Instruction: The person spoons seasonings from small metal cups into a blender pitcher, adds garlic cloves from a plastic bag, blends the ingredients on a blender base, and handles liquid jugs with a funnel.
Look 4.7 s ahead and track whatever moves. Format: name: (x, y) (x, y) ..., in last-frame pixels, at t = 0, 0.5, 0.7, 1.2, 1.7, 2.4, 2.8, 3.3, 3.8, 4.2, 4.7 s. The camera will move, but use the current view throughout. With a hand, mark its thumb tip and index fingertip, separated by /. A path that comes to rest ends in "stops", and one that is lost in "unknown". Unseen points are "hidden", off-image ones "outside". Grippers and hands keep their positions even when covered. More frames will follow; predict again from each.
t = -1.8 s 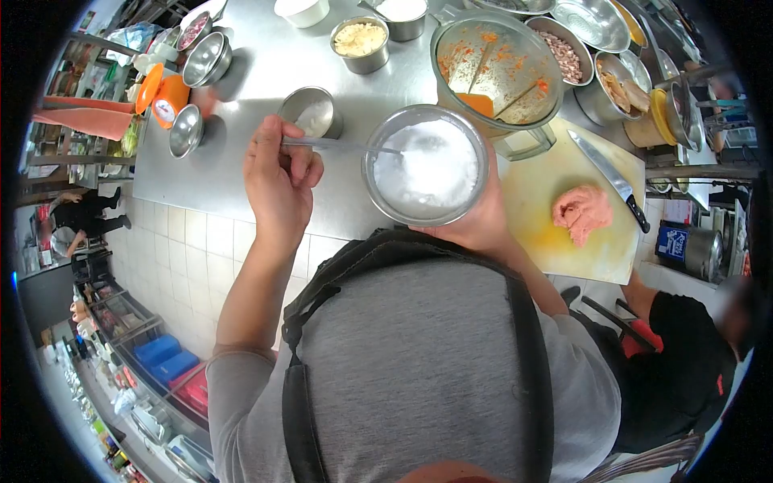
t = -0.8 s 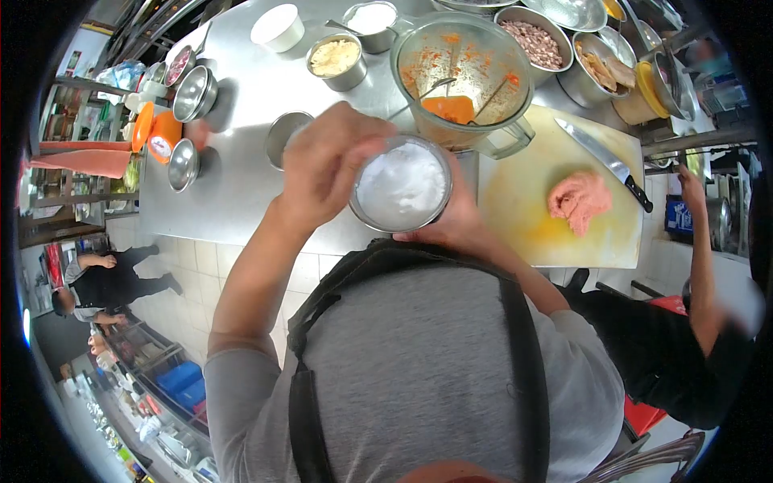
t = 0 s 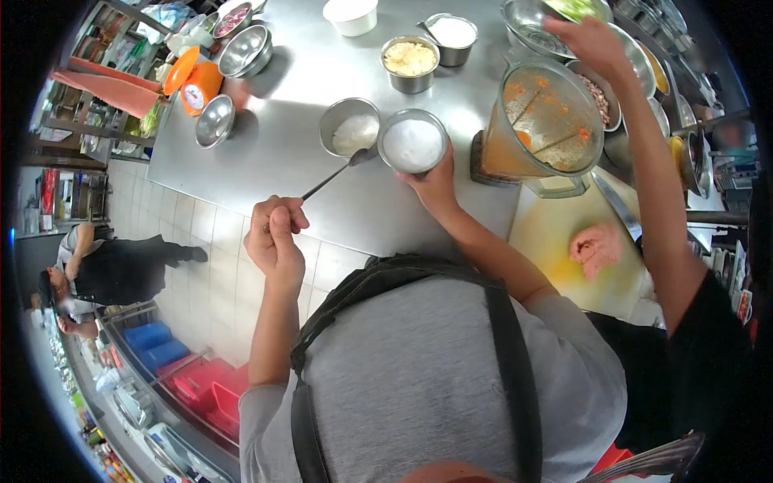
metal cup of fine white powder: (412, 142) (352, 118) stops
metal cup of yellow powder: (409, 63) (409, 62) (410, 59) (423, 135) (417, 203) (430, 185) (446, 180) (464, 182) (457, 184) (441, 185) (454, 179)
long flat-handled metal spoon: (326, 181) (292, 190) (288, 196) (311, 190) (374, 215) (362, 198) (374, 164) (480, 87) (438, 112) (381, 194) (371, 154)
left hand: (275, 205)/(291, 206) (253, 219)/(267, 214) (253, 224)/(267, 222) (271, 223)/(288, 216) (362, 232)/(366, 227) (310, 190)/(336, 195) (271, 149)/(308, 156) (405, 27)/(432, 52) (344, 85)/(384, 104) (332, 186)/(355, 197) (268, 128)/(302, 140)
right hand: (399, 171)/(442, 129) (386, 92)/(438, 64) (387, 74)/(441, 52) (405, 158)/(449, 124) (410, 228)/(442, 177) (419, 223)/(457, 156) (436, 233)/(479, 140) (458, 241)/(492, 142) (449, 237)/(483, 146) (430, 237)/(472, 145) (444, 235)/(487, 139)

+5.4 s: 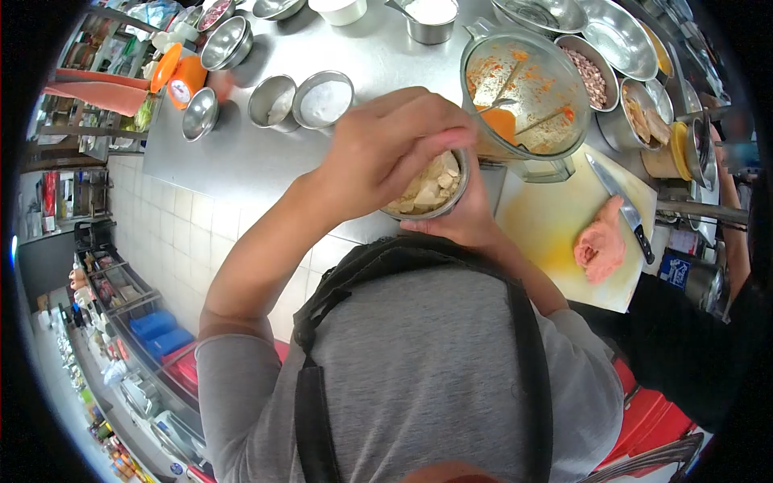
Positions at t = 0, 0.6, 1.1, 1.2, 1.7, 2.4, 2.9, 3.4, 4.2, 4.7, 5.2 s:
metal cup of yellow powder: (432, 185) (400, 166) (411, 157) (411, 158) (416, 169) (406, 163) (400, 158) (382, 70) (358, 53) stops
metal cup of white crystals: (431, 17) (431, 17) (431, 17) (431, 17) (431, 17) (431, 17) (431, 17) (431, 17) (437, 23) (399, 107) (391, 143)
long flat-handled metal spoon: (483, 110) (335, 170) (320, 143) (317, 133) (449, 76) (330, 170) (322, 190) (276, 178) (233, 164) (317, 63) (319, 63)
long round-bowled metal spoon: (399, 8) (399, 8) (399, 8) (399, 8) (399, 8) (399, 8) (399, 8) (399, 8) (389, 78) (383, 138) (340, 182)
left hand: (452, 129)/(456, 127) (290, 155)/(317, 172) (233, 127)/(261, 141) (220, 115)/(249, 127) (418, 42)/(430, 57) (315, 186)/(314, 181) (303, 226)/(305, 213) (229, 220)/(246, 212) (197, 206)/(213, 190) (310, 64)/(304, 52) (371, 176)/(375, 168)
right hand: (405, 223)/(444, 129) (387, 214)/(434, 122) (398, 213)/(446, 117) (399, 215)/(448, 119) (407, 223)/(448, 130) (395, 217)/(439, 122) (387, 197)/(428, 126) (384, 100)/(409, 70) (408, 31)/(466, 29) (378, 125)/(431, 96) (372, 171)/(414, 122)

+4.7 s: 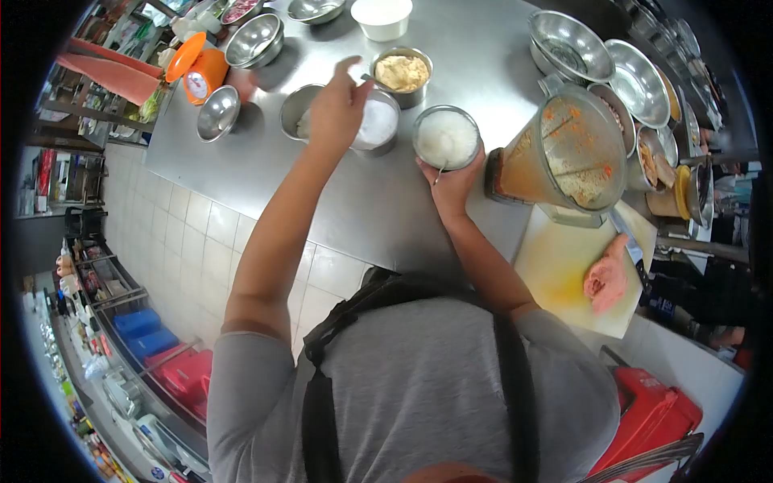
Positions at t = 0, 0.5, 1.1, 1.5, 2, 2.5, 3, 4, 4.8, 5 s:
metal cup of white crystals: (446, 139) (440, 177) (467, 199) (485, 201) (495, 212) (490, 208) (476, 205) (499, 207) (472, 209) (477, 204)
long round-bowled metal spoon: (440, 173) (428, 223) (439, 231) (432, 213) (546, 146) (581, 203) (427, 221) (622, 199) (438, 217) (442, 217)
left hand: (367, 81)/(361, 66) (433, 212)/(436, 204) (394, 209)/(409, 209) (358, 186)/(384, 192) (488, 96)/(507, 107) (513, 202)/(511, 190) (357, 201)/(381, 206) (553, 183)/(562, 175) (374, 187)/(389, 197) (380, 227)/(387, 216)
right hand: (422, 154)/(478, 132) (416, 201)/(462, 156) (441, 227)/(500, 170) (459, 241)/(510, 170) (469, 257)/(517, 172) (467, 253)/(505, 172) (454, 250)/(501, 167) (473, 250)/(509, 167) (459, 257)/(492, 169) (458, 252)/(496, 165)

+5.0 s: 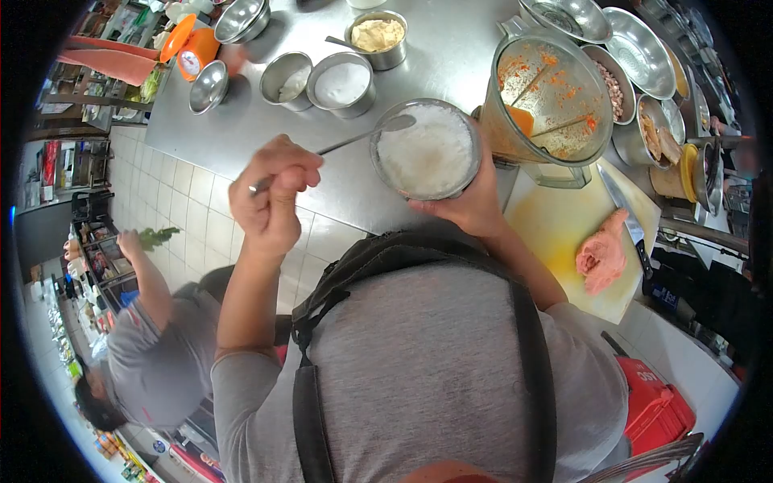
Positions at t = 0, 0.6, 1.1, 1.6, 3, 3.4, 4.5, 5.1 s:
metal cup of white crystals: (425, 150) (430, 144) (441, 148) (430, 138) (399, 72) hidden hidden hidden
long round-bowled metal spoon: (338, 145) (342, 139) (396, 50) (470, 70) hidden hidden hidden hidden
clear blender pitcher with orange sauce: (548, 101) (548, 101) (548, 101) (548, 101) (548, 101) (548, 101) (183, 239) (164, 230)
left hand: (292, 163)/(312, 157) (272, 120)/(298, 127) (291, 3)/(334, 16) (427, 97)/(438, 87) (274, 257)/(265, 245) (299, 378)/(300, 377) (271, 378)/(274, 376) (152, 323)/(151, 322)
right hand: (412, 204)/(456, 114) (415, 196)/(466, 110) (425, 205)/(473, 110) (405, 170)/(448, 113) (544, 162)/(545, 165) (301, 189)/(318, 166) (151, 263)/(156, 256) (153, 257)/(158, 250)

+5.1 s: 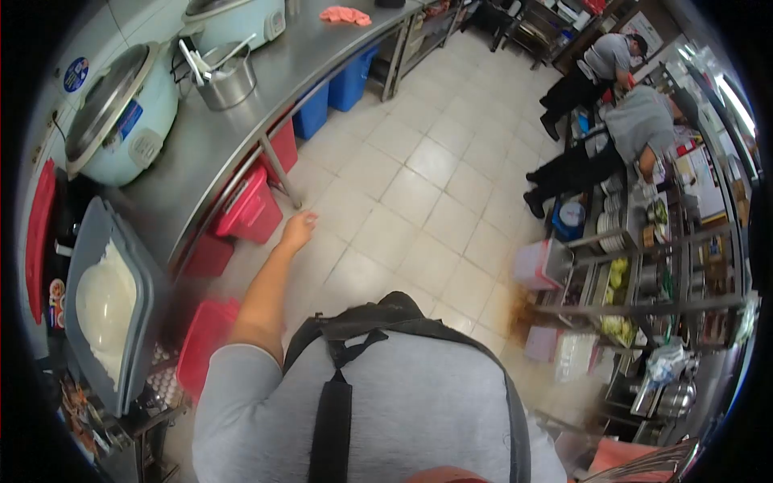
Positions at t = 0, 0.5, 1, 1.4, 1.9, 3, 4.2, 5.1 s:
clear blender pitcher with orange sauce: (460, 297) (468, 223) (493, 35) outside outside outside outside outside
left hand: (314, 224)/(315, 215) (279, 240)/(276, 241) (374, 62)/(377, 63) outside outside outside outside outside
right hand: (443, 338)/(447, 343) (463, 214)/(466, 220) (504, 35)/(508, 41) outside outside outside outside outside

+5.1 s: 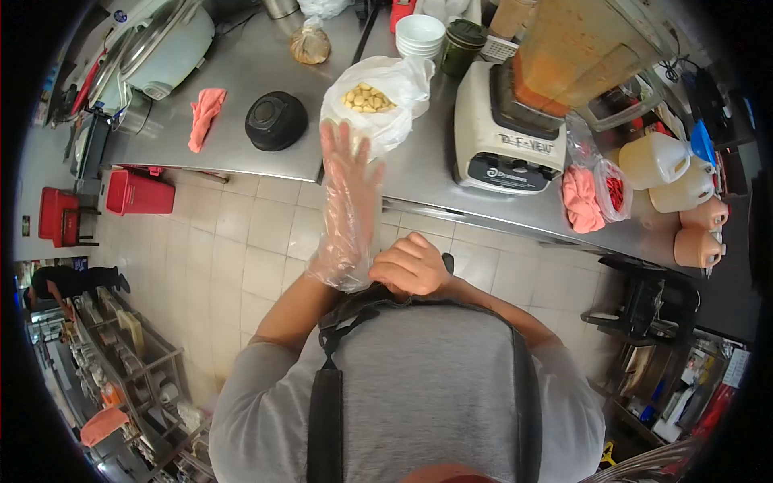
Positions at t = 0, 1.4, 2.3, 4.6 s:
white plastic bag of garlic cloves: (374, 103) (364, 109) (362, 88) (463, 186)
left hand: (334, 160)/(330, 121) (374, 116)/(365, 110) (366, 54)/(348, 59) (685, 69)/(683, 20)
right hand: (380, 272)/(375, 267) (540, 190)/(552, 174) (541, 186)/(553, 173) (380, 340)/(384, 337)

